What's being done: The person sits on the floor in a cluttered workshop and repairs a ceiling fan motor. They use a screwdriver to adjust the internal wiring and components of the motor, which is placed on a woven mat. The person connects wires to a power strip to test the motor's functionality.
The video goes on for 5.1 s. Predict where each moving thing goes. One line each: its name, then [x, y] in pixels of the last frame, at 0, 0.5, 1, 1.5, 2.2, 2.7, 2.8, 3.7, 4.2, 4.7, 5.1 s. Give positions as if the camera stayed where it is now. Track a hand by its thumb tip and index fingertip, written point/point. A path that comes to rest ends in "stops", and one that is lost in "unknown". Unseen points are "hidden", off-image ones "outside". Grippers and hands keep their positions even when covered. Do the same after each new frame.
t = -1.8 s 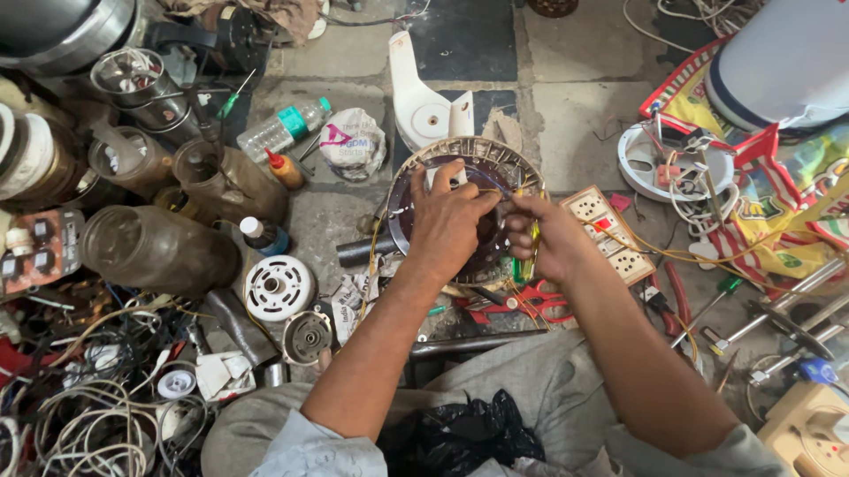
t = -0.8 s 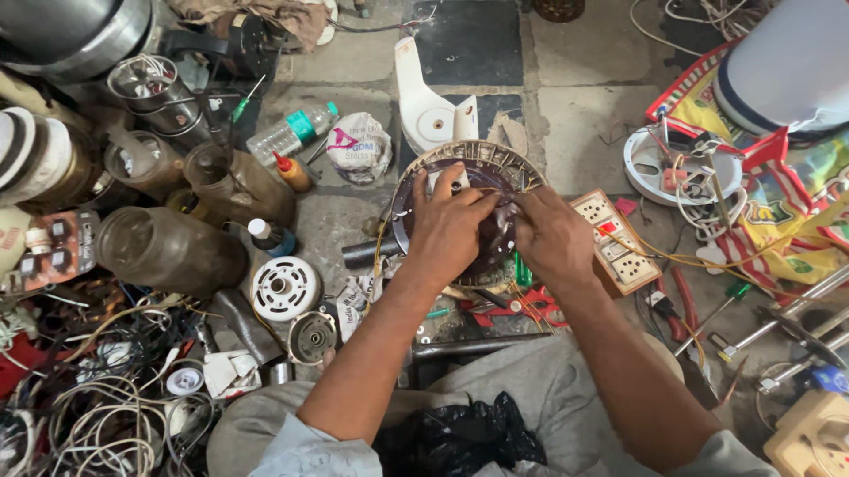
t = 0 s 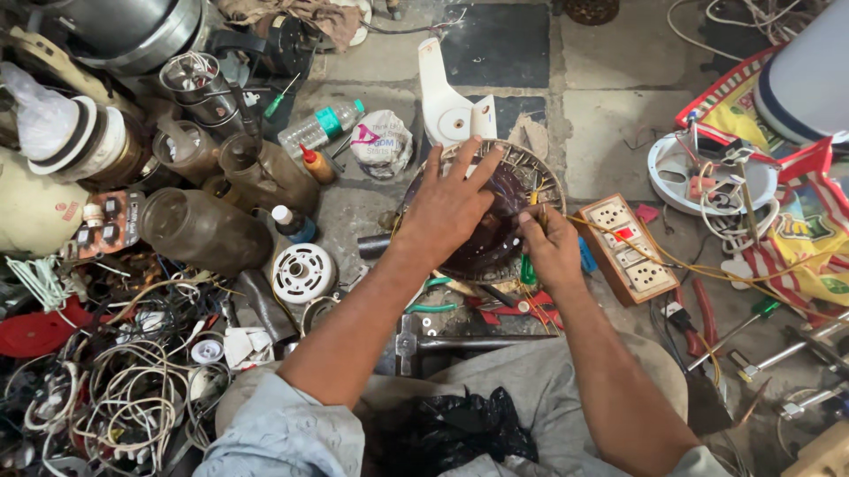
small yellow screwdriver: hidden hidden hidden hidden hidden hidden [508, 209] [502, 208] [506, 233] [483, 233] [482, 233]
left hand: [482, 207]/[476, 206] [476, 217]/[476, 211] [454, 236]/[449, 228] [446, 228]/[431, 224] [447, 233]/[446, 223] [454, 223]/[439, 175] [456, 217]/[441, 163] [453, 214]/[450, 163] [465, 212]/[445, 162] stops
right hand: [523, 217]/[520, 221] [523, 216]/[523, 221] [474, 239]/[466, 218] [463, 227]/[466, 219] [464, 228]/[465, 219] [474, 217]/[477, 214] [478, 211]/[479, 208] [473, 208]/[474, 201] [497, 252]/[503, 215] [487, 246]/[485, 224] [484, 246]/[484, 223]

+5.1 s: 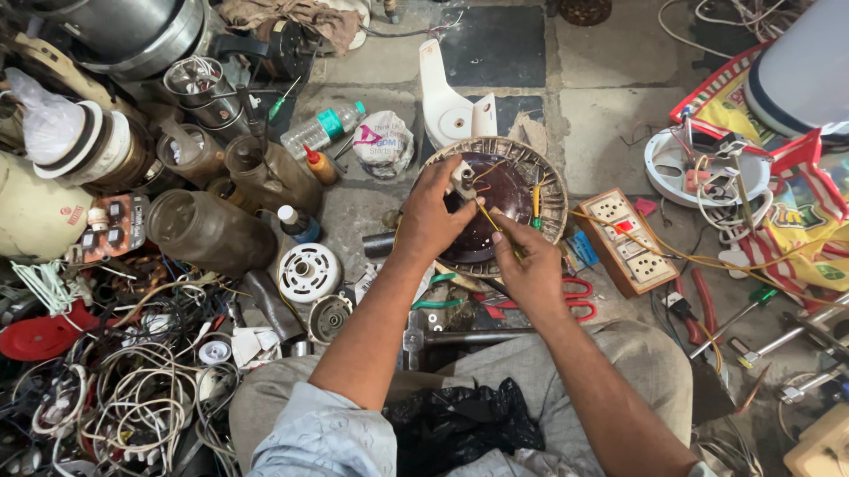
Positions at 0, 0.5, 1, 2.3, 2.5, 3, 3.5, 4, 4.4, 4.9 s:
small yellow screwdriver: [494, 224] [504, 229] [492, 223] [495, 223] [496, 222] [496, 223] [501, 209] [501, 205] [496, 206] [501, 243]
left hand: [478, 202]/[458, 155] [475, 204]/[460, 154] [474, 206]/[460, 156] [477, 207]/[461, 155] [477, 208]/[462, 155] [479, 209]/[464, 156] [474, 218]/[477, 161] [474, 219]/[479, 161] [474, 219]/[478, 162] [478, 213]/[467, 158]
right hand: [496, 237]/[495, 214] [497, 231]/[496, 213] [493, 233]/[494, 217] [501, 225]/[499, 223] [498, 231]/[503, 222] [496, 235]/[504, 224] [490, 211]/[491, 194] [484, 207]/[483, 193] [481, 207]/[481, 192] [497, 254]/[502, 228]

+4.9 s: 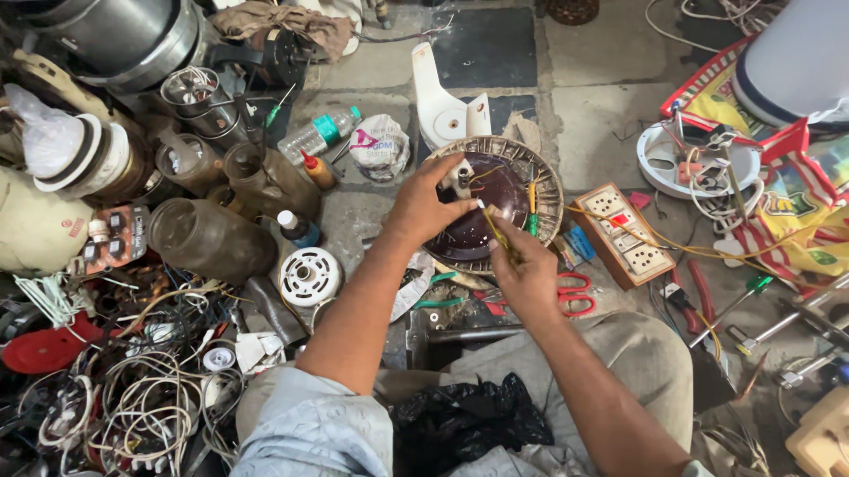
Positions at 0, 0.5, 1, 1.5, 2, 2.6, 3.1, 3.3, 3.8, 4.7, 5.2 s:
small yellow screwdriver: [497, 235] [492, 231] [488, 223] [491, 222] [484, 209] [489, 213] [540, 182] [530, 174] [514, 201] [511, 177] [497, 181]
left hand: [474, 206]/[462, 152] [472, 201]/[461, 153] [472, 204]/[459, 152] [476, 206]/[461, 156] [476, 203]/[461, 151] [475, 204]/[460, 152] [478, 208]/[460, 154] [488, 196]/[462, 153] [482, 179]/[461, 151] [477, 200]/[476, 182] [472, 202]/[476, 189]
right hand: [494, 245]/[498, 219] [487, 234]/[489, 210] [490, 215]/[486, 221] [490, 218]/[495, 228] [488, 216]/[494, 224] [490, 216]/[494, 221] [513, 187]/[529, 172] [509, 178]/[518, 169] [500, 205]/[509, 207] [492, 189]/[498, 186] [491, 195]/[489, 177]

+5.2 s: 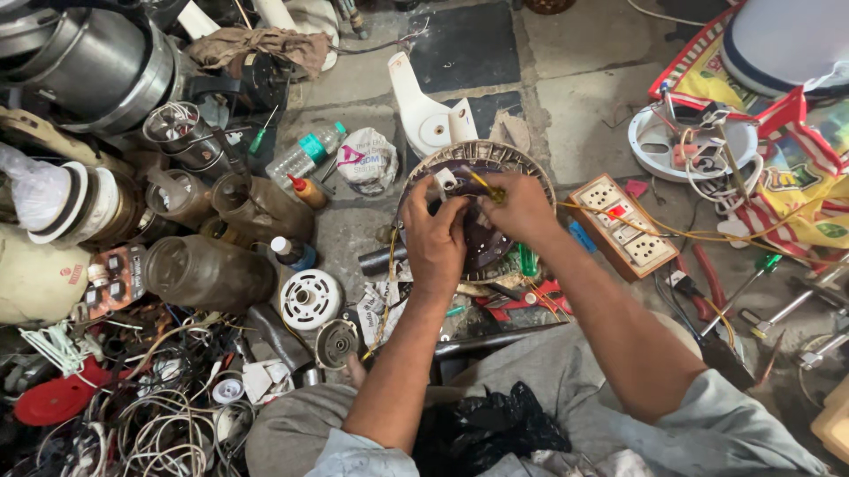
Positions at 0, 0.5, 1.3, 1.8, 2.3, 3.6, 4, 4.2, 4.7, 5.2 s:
small yellow screwdriver: [487, 187] [481, 183] [490, 181] [489, 177] [495, 177] [497, 185] [475, 225] stops
left hand: [461, 213]/[464, 199] [466, 238]/[451, 226] [468, 227]/[463, 222] [460, 221]/[450, 207] [445, 214]/[446, 159] [439, 212]/[442, 159] [457, 213]/[431, 159] stops
right hand: [482, 201]/[479, 183] [467, 202]/[472, 200] [469, 201]/[475, 202] [471, 196]/[476, 196] [474, 193]/[476, 191] [469, 193]/[473, 187] [485, 241]/[483, 218] [479, 246]/[477, 226] [478, 239]/[474, 223] [481, 236]/[471, 223]

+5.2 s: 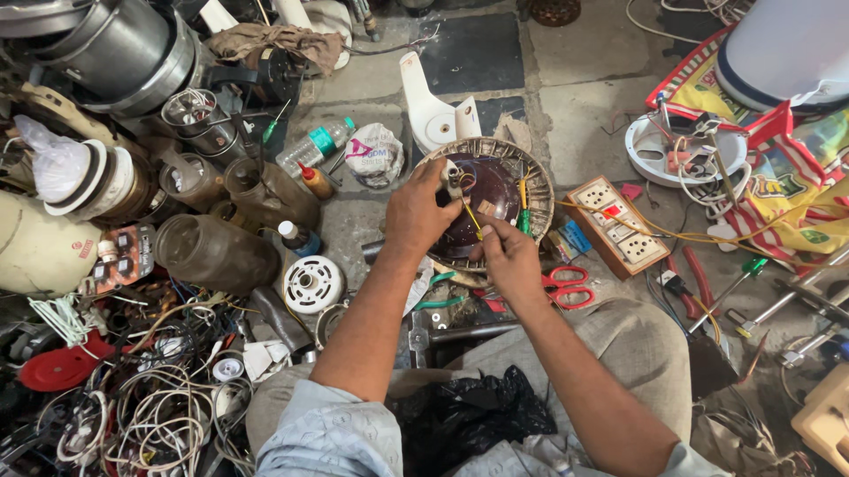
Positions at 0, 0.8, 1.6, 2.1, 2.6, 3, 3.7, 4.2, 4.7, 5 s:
small yellow screwdriver: [475, 221] [474, 218] [484, 224] [499, 185] [499, 185] [501, 185] [501, 188] [504, 190] [501, 185] [507, 197]
left hand: [462, 203]/[442, 158] [459, 205]/[439, 158] [462, 205]/[442, 157] [455, 214]/[446, 157] [458, 213]/[448, 156] [462, 212]/[450, 155] [458, 212]/[448, 156] [445, 224]/[417, 170] [450, 208]/[462, 159] [453, 213]/[475, 176]
right hand: [485, 230]/[476, 218] [484, 221]/[483, 213] [482, 233]/[488, 220] [467, 202]/[475, 184] [463, 195]/[477, 183] [463, 195]/[476, 178] [464, 196]/[476, 174] [470, 202]/[484, 185] [466, 195]/[479, 180] [491, 211]/[497, 200]

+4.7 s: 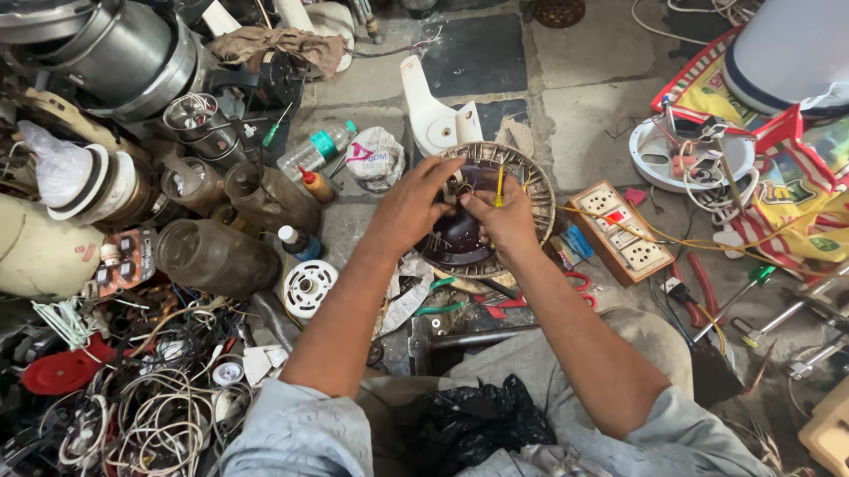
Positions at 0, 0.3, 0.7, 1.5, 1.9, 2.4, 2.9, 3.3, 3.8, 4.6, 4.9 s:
small yellow screwdriver: [500, 188] [507, 200] [501, 233] [491, 233] [492, 233] [483, 221] stops
left hand: [448, 212]/[460, 162] [452, 217]/[474, 179] [467, 214]/[485, 171] [462, 213]/[480, 179] [462, 210]/[478, 180] [460, 212]/[476, 183] [460, 214]/[476, 183] [459, 215]/[474, 186] [459, 216]/[473, 185] [458, 216]/[475, 186] [461, 215]/[480, 185]
right hand: [465, 198]/[478, 184] [490, 214]/[497, 203] [503, 245]/[502, 227] [486, 240]/[489, 216] [485, 239]/[487, 216] [489, 223]/[484, 219] [483, 222]/[489, 220] [482, 220]/[487, 221] [482, 223]/[487, 224] stops

